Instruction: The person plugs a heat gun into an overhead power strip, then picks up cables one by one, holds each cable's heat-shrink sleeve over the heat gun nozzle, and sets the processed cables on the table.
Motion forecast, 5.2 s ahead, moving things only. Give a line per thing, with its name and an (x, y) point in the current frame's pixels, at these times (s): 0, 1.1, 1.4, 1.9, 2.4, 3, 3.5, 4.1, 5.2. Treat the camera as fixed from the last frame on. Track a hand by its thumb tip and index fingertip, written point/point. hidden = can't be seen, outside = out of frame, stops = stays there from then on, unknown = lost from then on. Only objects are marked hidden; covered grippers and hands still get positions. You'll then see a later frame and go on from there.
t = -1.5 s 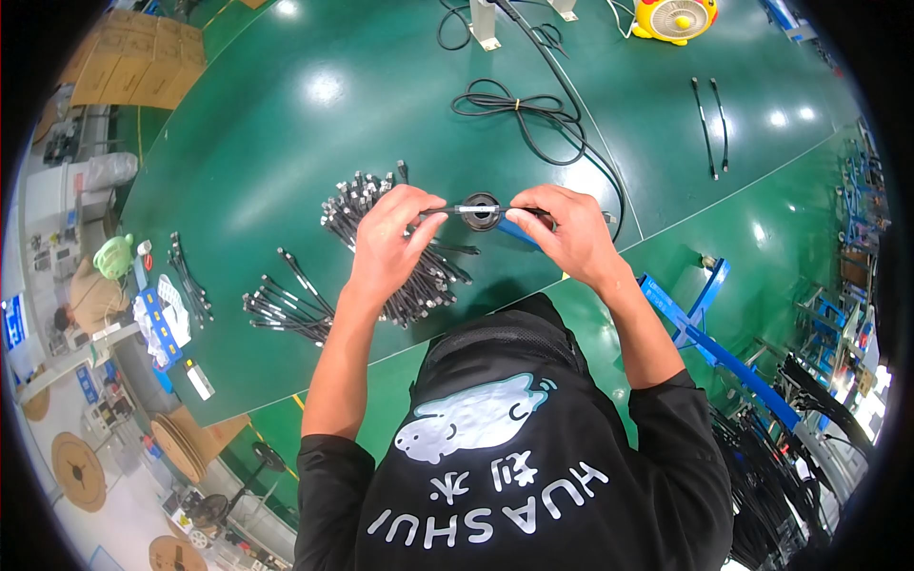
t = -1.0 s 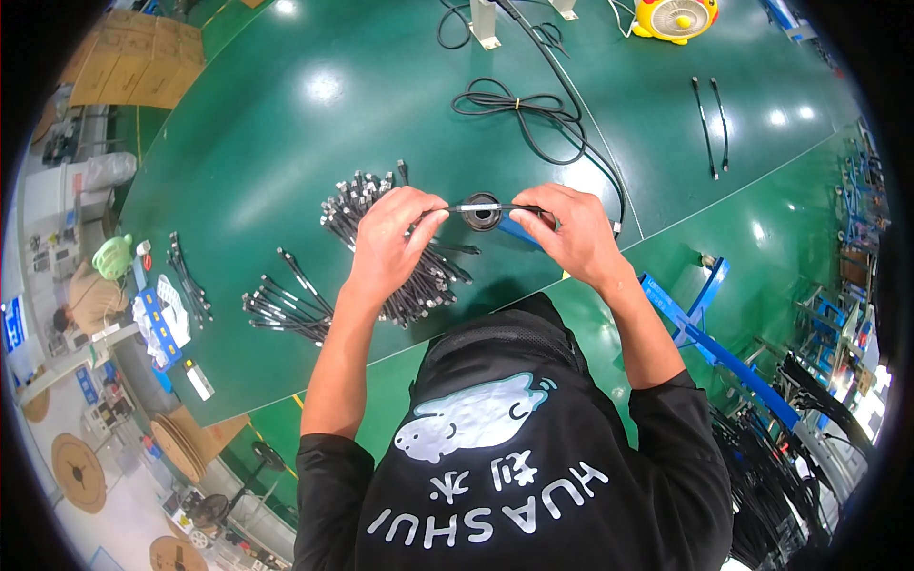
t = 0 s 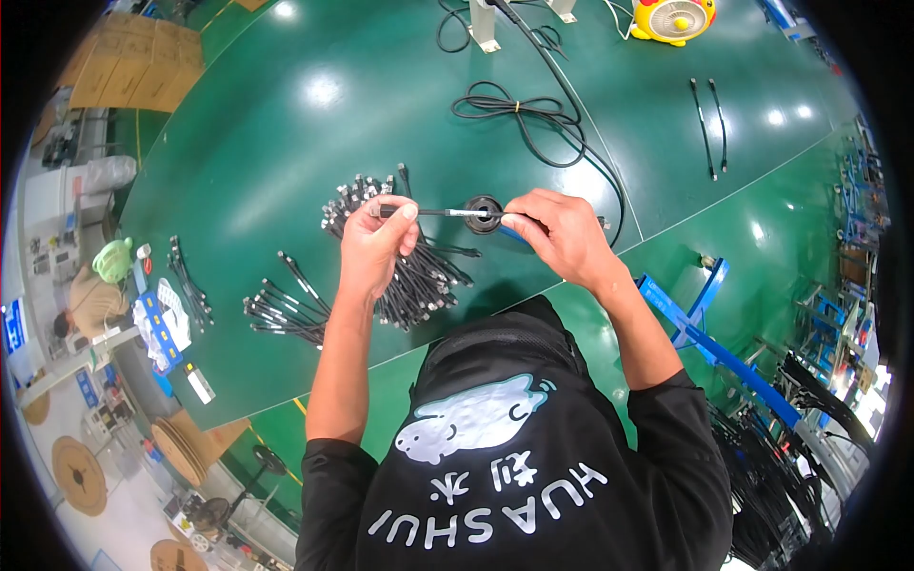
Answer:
black cable with white sleeve: (473, 213) (481, 219) (468, 246) (479, 271) (509, 285) (512, 283) (513, 280) (515, 277) (573, 298)
left hand: (410, 207)/(412, 206) (418, 203)/(425, 202) (419, 198)/(427, 201) (432, 197)/(438, 201) (447, 200)/(451, 200) (449, 197)/(454, 199) (452, 197)/(453, 198) (451, 196)/(453, 198) (432, 198)/(438, 191)
right hand: (510, 223)/(513, 214) (515, 217)/(522, 218) (515, 221)/(523, 218) (523, 224)/(530, 221) (535, 229)/(543, 225) (536, 231)/(545, 229) (537, 229)/(547, 233) (538, 224)/(545, 233) (543, 246)/(549, 236)

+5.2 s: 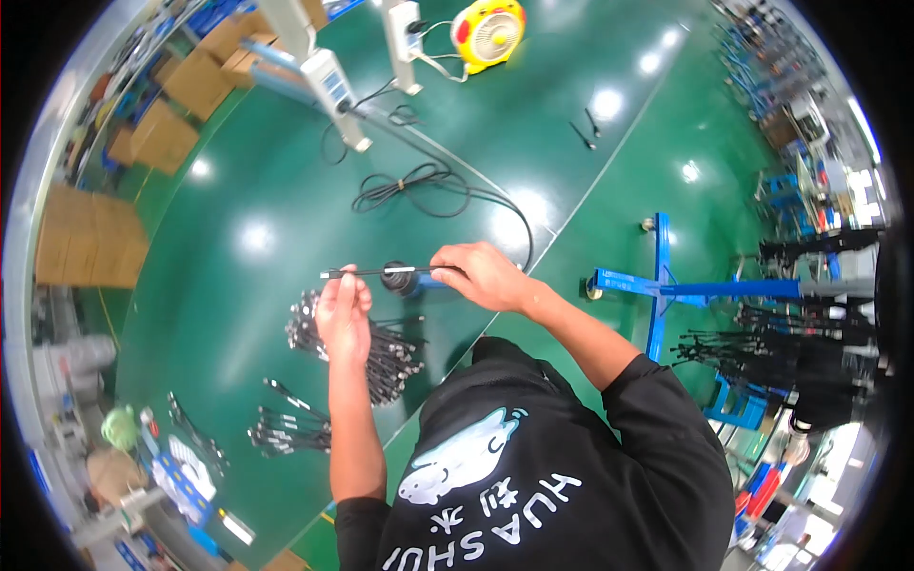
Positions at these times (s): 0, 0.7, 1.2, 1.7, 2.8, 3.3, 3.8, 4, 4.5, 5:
black cable with white sleeve: (406, 270) (548, 124) (551, 131) stops
black cable with white sleeve: hidden hidden hidden (318, 346) (385, 383) (396, 386) (391, 387) (388, 387) (386, 374) (384, 359)
left hand: (344, 276)/(350, 270) (366, 345)/(368, 341) (344, 358)/(340, 362) (345, 366)/(344, 356) (366, 409)/(355, 392) (378, 408)/(369, 388) (376, 407)/(367, 387) (375, 409)/(366, 389) (363, 402)/(353, 388) (360, 388)/(348, 375)
right hand: (439, 272)/(443, 264) (547, 136)/(554, 134) (516, 262)/(514, 260) (357, 365)/(351, 355) (419, 367)/(414, 361) (415, 383)/(393, 375) (412, 381)/(393, 377) (412, 380)/(392, 377) (422, 362)/(417, 352) (422, 345)/(413, 335)

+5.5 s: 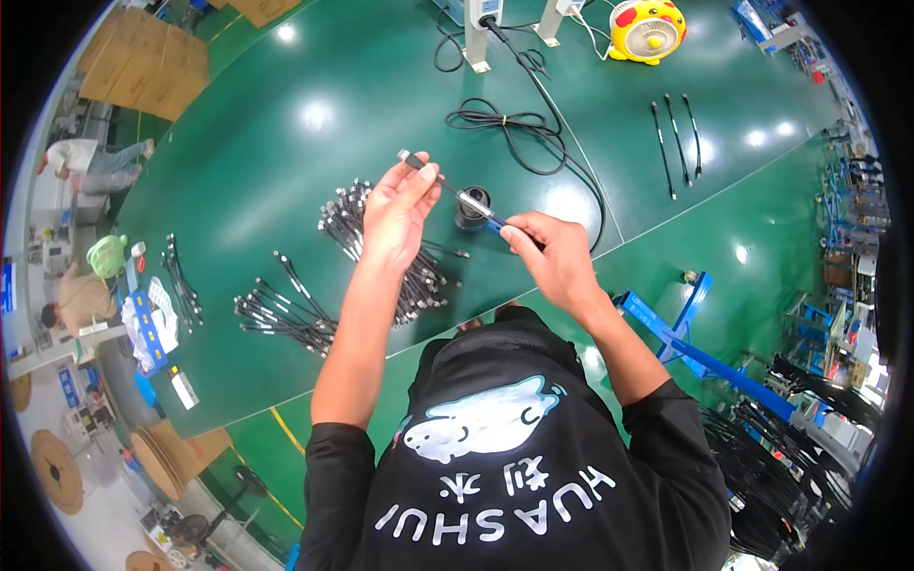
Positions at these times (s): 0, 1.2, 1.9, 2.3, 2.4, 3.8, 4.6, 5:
black cable with white sleeve: (483, 210) (483, 198) (483, 200) (481, 199) (480, 199) (471, 194) (472, 193) (480, 198)
right hand: (507, 234)/(510, 230) (509, 219)/(511, 220) (508, 220)/(511, 218) (504, 219)/(506, 220) (503, 219)/(505, 221) (495, 212)/(498, 213) (497, 212)/(498, 213) (505, 215)/(506, 215)

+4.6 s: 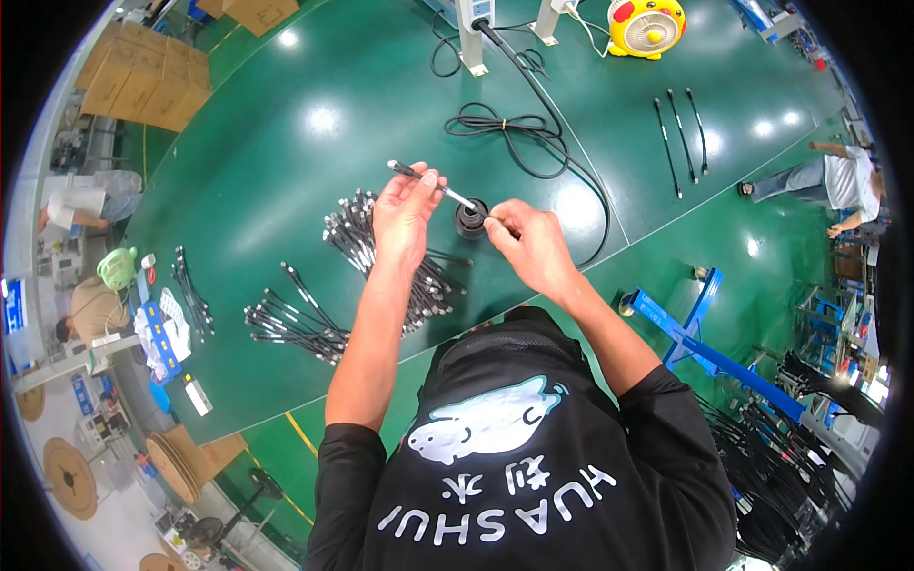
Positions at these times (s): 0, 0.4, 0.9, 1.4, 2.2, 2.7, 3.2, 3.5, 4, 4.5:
black cable with white sleeve: (468, 206) (477, 210) (487, 220) (490, 219) (488, 220) (488, 212) (488, 220) (493, 219) (603, 191) (611, 182)
left hand: (430, 176)/(423, 167) (434, 178)/(427, 169) (442, 181)/(434, 170) (444, 182)/(436, 170) (443, 179)/(436, 168) (440, 173)/(433, 162) (438, 180)/(431, 168) (409, 183)/(412, 170) (379, 276)/(390, 271) (388, 291)/(395, 299)
right hand: (494, 224)/(495, 225) (501, 227)/(503, 227) (510, 238)/(513, 239) (515, 233)/(515, 243) (513, 234)/(514, 244) (511, 228)/(512, 236) (510, 234)/(509, 242) (516, 236)/(511, 238) (600, 194)/(599, 190) (545, 273)/(556, 290)

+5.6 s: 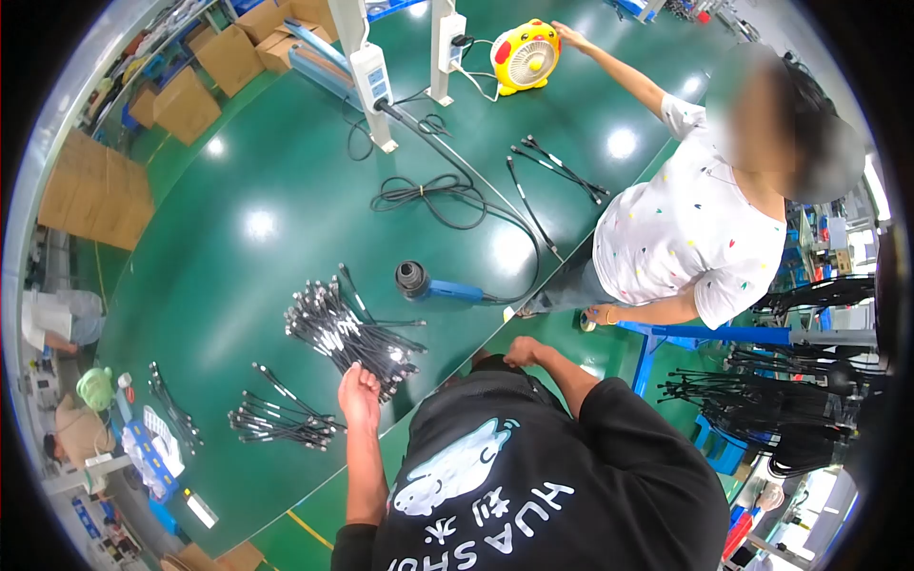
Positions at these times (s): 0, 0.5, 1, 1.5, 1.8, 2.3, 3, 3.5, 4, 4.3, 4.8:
left hand: (354, 363)/(357, 373) (357, 361)/(364, 362) (363, 359)/(367, 373) (377, 362)/(379, 354) (364, 361)/(368, 361) (369, 502)/(354, 502) outside (89, 311)/(80, 293) (96, 282)/(65, 275) (92, 269)/(64, 267) (326, 348)/(317, 356)
right hand: (503, 361)/(512, 366) (512, 359)/(517, 358) (516, 355)/(521, 355) (508, 347)/(513, 347) (511, 352)/(516, 351) (511, 353)/(515, 352) (517, 363)/(518, 364) (517, 361)/(519, 361) (519, 364)/(522, 362) (513, 364)/(518, 363) (522, 367)/(528, 366)

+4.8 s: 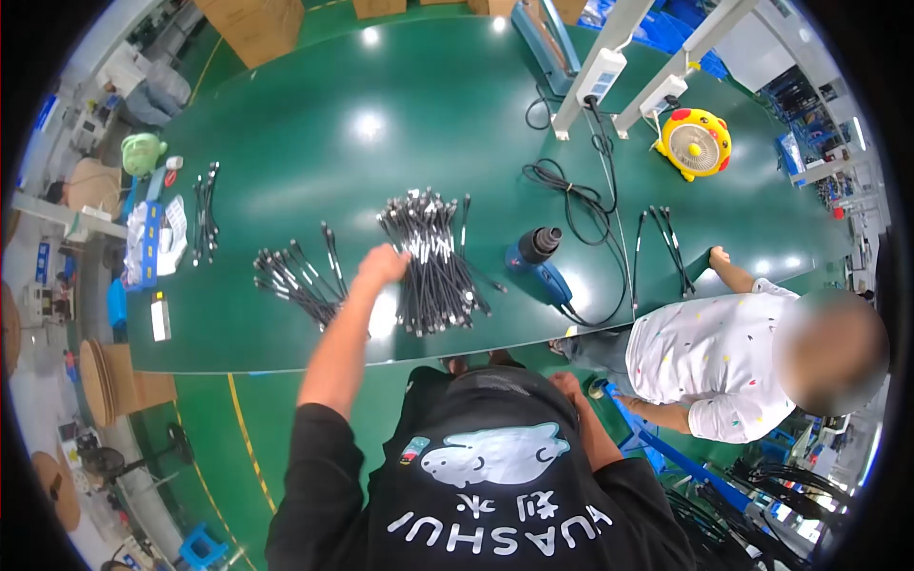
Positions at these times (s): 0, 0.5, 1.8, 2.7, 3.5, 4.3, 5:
black cable with white sleeve: hidden (399, 263) (491, 299) (503, 307) (506, 294) (513, 298) (542, 265)
left hand: (407, 253)/(390, 254) (407, 275)/(406, 282) (456, 297)/(463, 279) (473, 313)/(474, 298) (480, 301)/(484, 283) (487, 303)/(490, 286) (489, 244)/(491, 232)
right hand: (543, 380)/(546, 382) (544, 378)/(545, 381) (513, 311)/(512, 308) (514, 318)/(511, 300) (511, 306)/(514, 291) (517, 305)/(516, 291) (570, 280)/(571, 281)

